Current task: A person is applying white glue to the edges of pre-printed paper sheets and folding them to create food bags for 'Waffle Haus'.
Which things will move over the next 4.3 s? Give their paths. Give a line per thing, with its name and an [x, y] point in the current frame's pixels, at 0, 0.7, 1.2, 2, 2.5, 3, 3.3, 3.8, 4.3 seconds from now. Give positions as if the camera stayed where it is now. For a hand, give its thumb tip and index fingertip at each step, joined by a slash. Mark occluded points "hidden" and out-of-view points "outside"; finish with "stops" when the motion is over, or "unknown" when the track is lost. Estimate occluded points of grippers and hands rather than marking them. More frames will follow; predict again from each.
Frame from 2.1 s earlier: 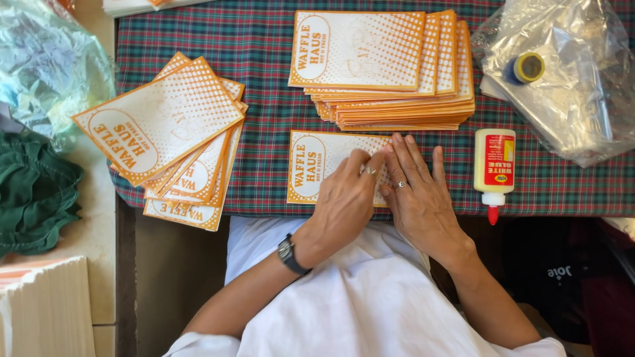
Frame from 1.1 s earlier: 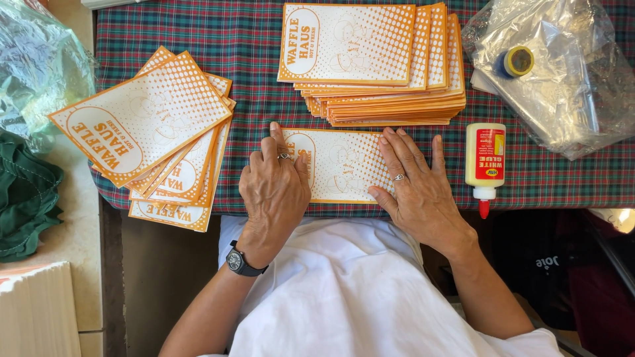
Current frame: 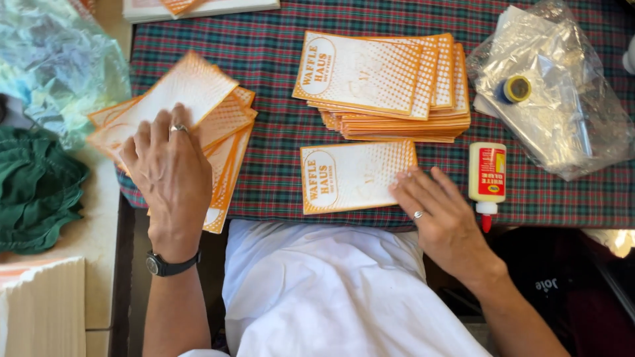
white glue bottle with red tip: [487, 178] [487, 178] [487, 178] [489, 169] [464, 176] [460, 165] [464, 205] [473, 207] [410, 210]
orange and white Waffle Haus paper bag: [167, 111] [158, 128] stops
left hand: [188, 130]/[178, 108] [368, 211]/[369, 194] [390, 206]/[394, 205] [393, 191]/[368, 176] [394, 211]/[378, 144] [398, 225]/[378, 141] [397, 229]/[380, 142] [393, 207]/[383, 147] [384, 176]/[368, 178]
right hand: [426, 201]/[393, 188] [442, 202]/[423, 187] [416, 198]/[397, 198] [500, 173]/[514, 157] [465, 185]/[493, 166] [461, 173]/[489, 158] [462, 217]/[488, 193] [471, 218]/[501, 197] [414, 223]/[438, 201]

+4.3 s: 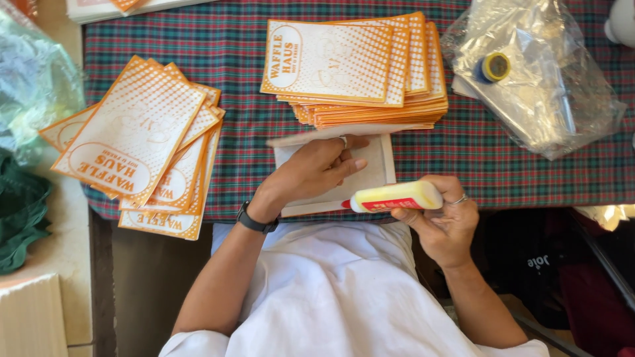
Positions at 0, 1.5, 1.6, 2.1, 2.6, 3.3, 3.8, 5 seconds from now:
white glue bottle with red tip: [396, 197] [468, 151] stops
left hand: [366, 164]/[352, 167] [313, 207]/[320, 210] [304, 203]/[315, 203] [293, 184]/[307, 184] [296, 199]/[313, 196] [303, 200]/[309, 197] [365, 166]/[371, 142] [333, 193]/[352, 165]
right hand: [401, 210]/[423, 186] [409, 190]/[406, 194] [399, 196]/[390, 201] [392, 197]/[382, 199] [392, 199]/[383, 201] [388, 197]/[387, 166] [392, 202]/[387, 144] [382, 110]/[362, 69]

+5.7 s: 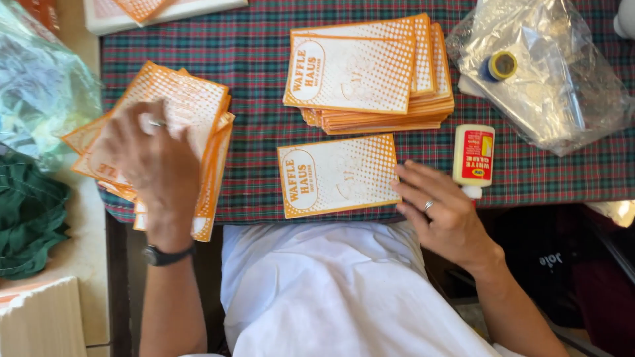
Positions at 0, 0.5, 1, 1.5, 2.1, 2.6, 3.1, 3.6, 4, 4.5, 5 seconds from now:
white glue bottle with red tip: [473, 161] [473, 161] [473, 161] [498, 144] [444, 152] [440, 142] [472, 182] [443, 188] [365, 200] [374, 182] [466, 153]
orange and white Waffle Haus paper bag: [174, 139] [163, 130] stops
orange and white Waffle Haus paper bag: [339, 176] [334, 170] [336, 170] [340, 165] [331, 171] [330, 155] [329, 161] [329, 153] [332, 140] [329, 139] [326, 141]
left hand: [185, 132]/[163, 104] [351, 200]/[351, 181] [353, 200]/[345, 188] [350, 176]/[357, 154] [371, 186]/[359, 140] [375, 206]/[357, 138] [378, 208]/[358, 135] [360, 196]/[358, 138] [350, 144]/[358, 151] [346, 149]/[351, 158] [359, 179]/[355, 176]
right hand: [398, 200]/[393, 186] [428, 183]/[410, 168] [472, 156]/[509, 128] [493, 155]/[505, 137] [437, 164]/[464, 146] [433, 154]/[459, 138] [468, 196]/[495, 175] [436, 201]/[460, 185] [358, 212]/[374, 192] [372, 200]/[395, 171] [473, 138]/[486, 118]

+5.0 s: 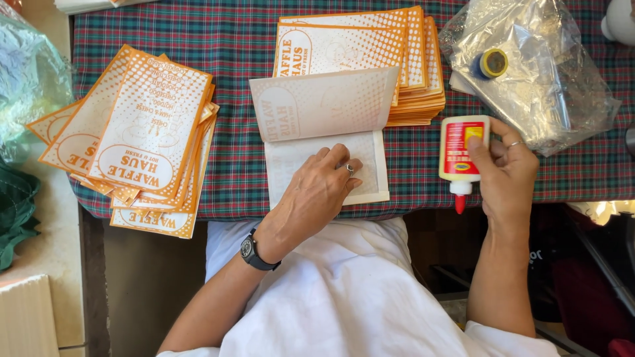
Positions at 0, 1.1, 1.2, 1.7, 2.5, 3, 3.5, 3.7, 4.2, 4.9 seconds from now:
orange and white Waffle Haus paper bag: [324, 139] [349, 160] [345, 161] [339, 163] [338, 162] [339, 161] [340, 161] [340, 161] [338, 164] [324, 166]
left hand: [357, 177]/[353, 174] [318, 206]/[323, 205] [308, 203]/[314, 202] [300, 206]/[308, 201] [294, 205]/[303, 198] [290, 199]/[299, 190] [295, 202]/[299, 191] [299, 203]/[299, 190] [295, 196]/[296, 194] [311, 152]/[310, 129]
right hand: [471, 139]/[484, 120] [402, 198]/[402, 193] [393, 198]/[394, 194] [390, 191]/[384, 195] [388, 192]/[383, 196] [388, 192]/[381, 195] [387, 192]/[382, 196] [390, 191]/[383, 191] [385, 194]/[380, 143] [380, 200]/[374, 138]

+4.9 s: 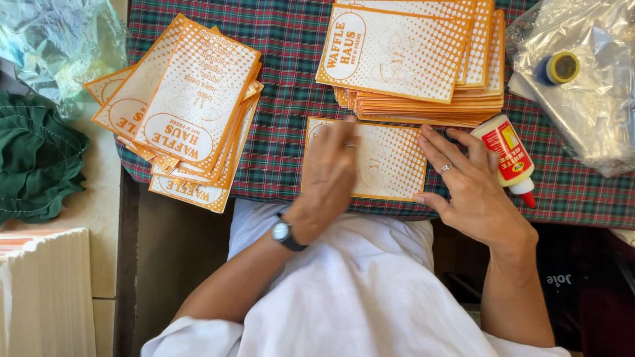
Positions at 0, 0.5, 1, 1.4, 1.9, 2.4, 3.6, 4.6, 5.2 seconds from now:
white glue bottle with red tip: [505, 156] [505, 156] [505, 156] [505, 156] [505, 156] [505, 156] [505, 156] [500, 160] [492, 144]
orange and white Waffle Haus paper bag: [365, 160] [364, 161] [345, 165] [201, 103] [220, 109] stops
orange and white Waffle Haus paper bag: [391, 54] [391, 54] [391, 83] [379, 166] [378, 163] [375, 165] [380, 164] [367, 149] [368, 133]
left hand: [350, 143]/[352, 120] [331, 144]/[304, 111] [304, 179]/[335, 165] [191, 97]/[173, 59] [383, 201]/[389, 173] [385, 165]/[380, 166] [424, 216]/[428, 215] [406, 182]/[407, 139] [407, 203]/[408, 138]
right hand: [415, 201]/[419, 137] [426, 187]/[428, 146] [451, 112]/[418, 102] [447, 194]/[423, 172] [466, 198]/[456, 163] [464, 185]/[433, 182] [441, 177]/[416, 156] [483, 173]/[516, 154] [474, 151]/[499, 144]

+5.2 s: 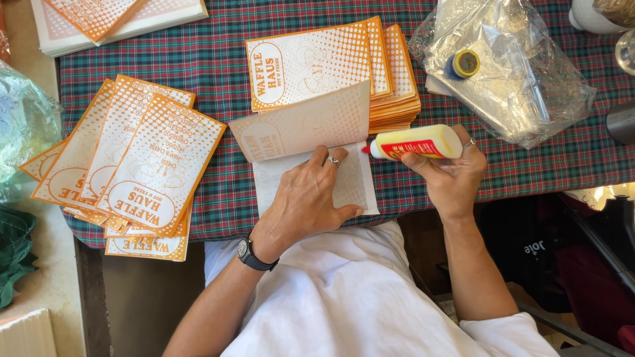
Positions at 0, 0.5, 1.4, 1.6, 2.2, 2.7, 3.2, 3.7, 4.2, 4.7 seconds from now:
white glue bottle with red tip: [416, 145] [435, 193] [388, 204] [345, 214] [419, 149] [440, 139] [445, 136] stops
orange and white Waffle Haus paper bag: [311, 156] [309, 154] [311, 151] [311, 152] [305, 153] [307, 149] [314, 157] [318, 176] stops
left hand: [356, 213]/[344, 154] [359, 219]/[343, 155] [338, 181]/[339, 166] [333, 162]/[340, 167] [332, 173]/[330, 177] [326, 184]/[337, 163] [336, 186]/[342, 185] [321, 239]/[312, 247] [293, 218]/[295, 208] [289, 212]/[294, 202]
right hand: [405, 154]/[424, 143] [427, 207]/[450, 187] [378, 219]/[394, 200] [336, 228]/[349, 206] [425, 158]/[434, 133] [431, 135]/[440, 122] [387, 152]/[373, 138] [405, 165]/[395, 156] [371, 203]/[364, 204] [368, 202]/[361, 200]

